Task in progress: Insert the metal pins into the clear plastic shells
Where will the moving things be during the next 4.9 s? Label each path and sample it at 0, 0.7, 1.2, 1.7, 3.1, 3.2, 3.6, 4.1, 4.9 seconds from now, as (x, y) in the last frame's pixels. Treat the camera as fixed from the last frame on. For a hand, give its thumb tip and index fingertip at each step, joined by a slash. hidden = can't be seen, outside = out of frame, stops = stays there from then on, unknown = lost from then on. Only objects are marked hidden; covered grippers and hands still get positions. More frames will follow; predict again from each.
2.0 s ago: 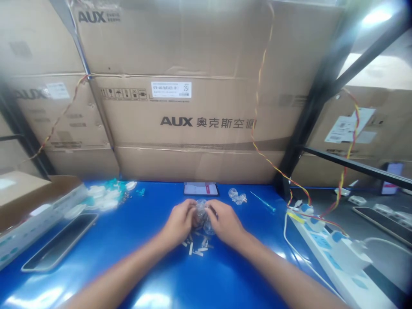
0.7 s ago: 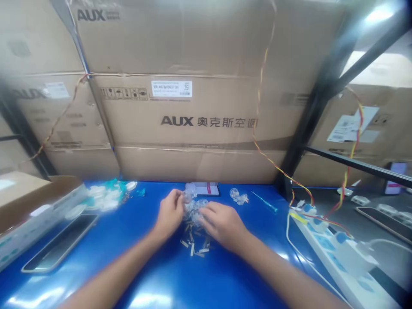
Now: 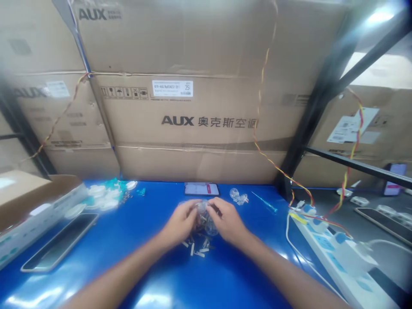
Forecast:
clear round plastic shell: (243, 199) (243, 199) (243, 201) (244, 202) (203, 210) (202, 209) stops
left hand: (199, 208)/(204, 203) (196, 207)/(201, 206) (192, 203)/(194, 208) (186, 200)/(186, 199) (202, 207)/(202, 210) (202, 207)/(202, 210) (196, 202)/(195, 204) (201, 210)/(200, 203) (201, 215)/(200, 216)
right hand: (209, 207)/(207, 211) (204, 213)/(205, 219) (229, 193)/(230, 197) (246, 197)/(246, 202) (209, 207)/(207, 205) (209, 210)/(207, 204) (210, 208)/(206, 210) (209, 207)/(206, 208) (206, 216)/(199, 213)

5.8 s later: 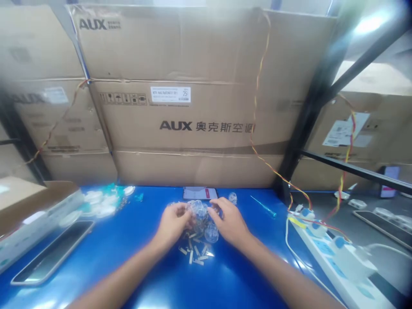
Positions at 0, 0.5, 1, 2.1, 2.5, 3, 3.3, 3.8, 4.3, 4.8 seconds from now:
clear round plastic shell: (232, 198) (232, 198) (232, 198) (228, 197) (202, 212) (200, 214) (201, 214) hidden hidden hidden
left hand: (195, 210)/(195, 211) (199, 220)/(200, 222) (197, 217)/(196, 221) (183, 205)/(183, 206) (195, 207)/(198, 208) (201, 213)/(201, 220) (199, 211)/(200, 218) (198, 213)/(201, 219) (197, 214)/(200, 215) (189, 203)/(191, 207)
right hand: (210, 209)/(208, 204) (207, 213)/(205, 220) (202, 225)/(202, 222) (230, 197)/(233, 204) (207, 214)/(207, 217) (204, 218)/(201, 220) (205, 219)/(204, 213) (203, 220)/(202, 225) stops

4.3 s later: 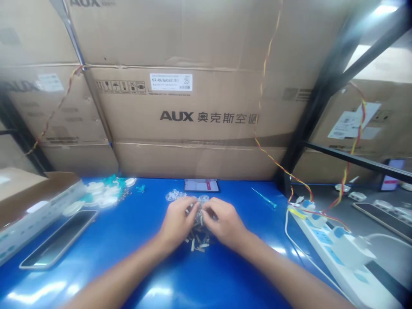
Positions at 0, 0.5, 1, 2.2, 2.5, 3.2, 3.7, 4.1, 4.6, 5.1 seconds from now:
left hand: (198, 204)/(201, 206) (190, 194)/(192, 198) (199, 200)/(200, 198) (193, 197)/(193, 203) (195, 198)/(197, 202) (195, 202)/(198, 193) (194, 206)/(204, 198) (190, 200)/(195, 200) (180, 192)/(177, 188) (195, 211)/(185, 196)
right hand: (205, 211)/(205, 217) (205, 212)/(205, 216) (208, 204)/(208, 211) (205, 211)/(205, 212) (209, 203)/(209, 198) (211, 203)/(207, 202) (211, 204)/(207, 204) (213, 199)/(212, 196) (215, 201)/(215, 194) (204, 219)/(204, 201)

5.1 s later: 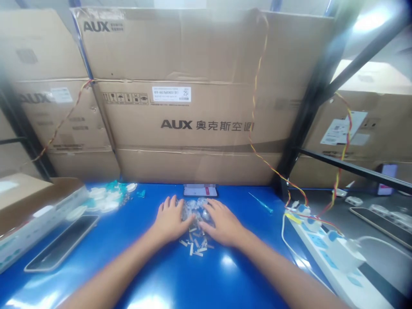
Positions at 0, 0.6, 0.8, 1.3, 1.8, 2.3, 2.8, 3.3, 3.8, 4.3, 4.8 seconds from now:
clear round plastic shell: hidden hidden hidden (222, 231) (222, 228) (222, 228) (224, 224) (224, 223) (224, 214) (248, 223) (248, 223)
clear round plastic shell: hidden hidden hidden (187, 209) (188, 219) (186, 217) (187, 213) (190, 210) (179, 217) (173, 222) (168, 228)
left hand: (193, 215)/(184, 200) (194, 217)/(200, 205) (194, 215)/(198, 208) (194, 212)/(192, 208) (194, 233)/(198, 215) (191, 227)/(192, 215) (188, 219)/(192, 209) (185, 214)/(194, 206) (181, 205)/(180, 200) (187, 213)/(185, 201) (183, 216)/(175, 212)
right hand: (202, 223)/(202, 206) (210, 210)/(211, 213) (211, 208)/(214, 214) (213, 211)/(218, 211) (222, 244)/(219, 226) (222, 241)/(219, 223) (221, 234)/(221, 219) (220, 233)/(222, 219) (222, 222)/(219, 215) (209, 223)/(209, 222) (215, 221)/(209, 222)

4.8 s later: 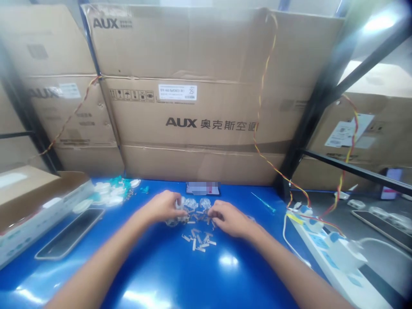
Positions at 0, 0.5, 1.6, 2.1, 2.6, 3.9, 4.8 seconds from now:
clear round plastic shell: hidden hidden (188, 206) (199, 209) (203, 213) (204, 209) (208, 203)
left hand: (186, 213)/(177, 208) (187, 221)/(182, 210) (187, 213)/(182, 209) (201, 211)/(200, 207) (207, 211)/(206, 211) (206, 207)/(204, 204) unknown
right hand: (218, 219)/(211, 220) (216, 218)/(215, 220) (216, 211)/(212, 210) (214, 202)/(212, 203) (208, 211)/(203, 214) (207, 209)/(204, 206) (210, 204)/(212, 205)

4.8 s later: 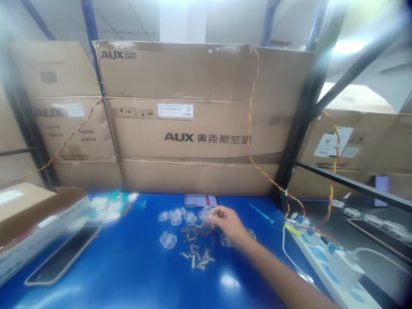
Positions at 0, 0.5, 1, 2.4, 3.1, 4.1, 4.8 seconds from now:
clear round plastic shell: (207, 215) (207, 215) (206, 214) (187, 213) (189, 215) (200, 222) (200, 222)
small metal pin: hidden hidden hidden (209, 228) (202, 228) (207, 218) (203, 221)
right hand: (208, 216)/(210, 217) (207, 217)/(210, 218) (208, 218)/(210, 218) (214, 227)/(212, 227) (210, 232)/(206, 235) (207, 213)/(210, 220) (204, 216)/(206, 225)

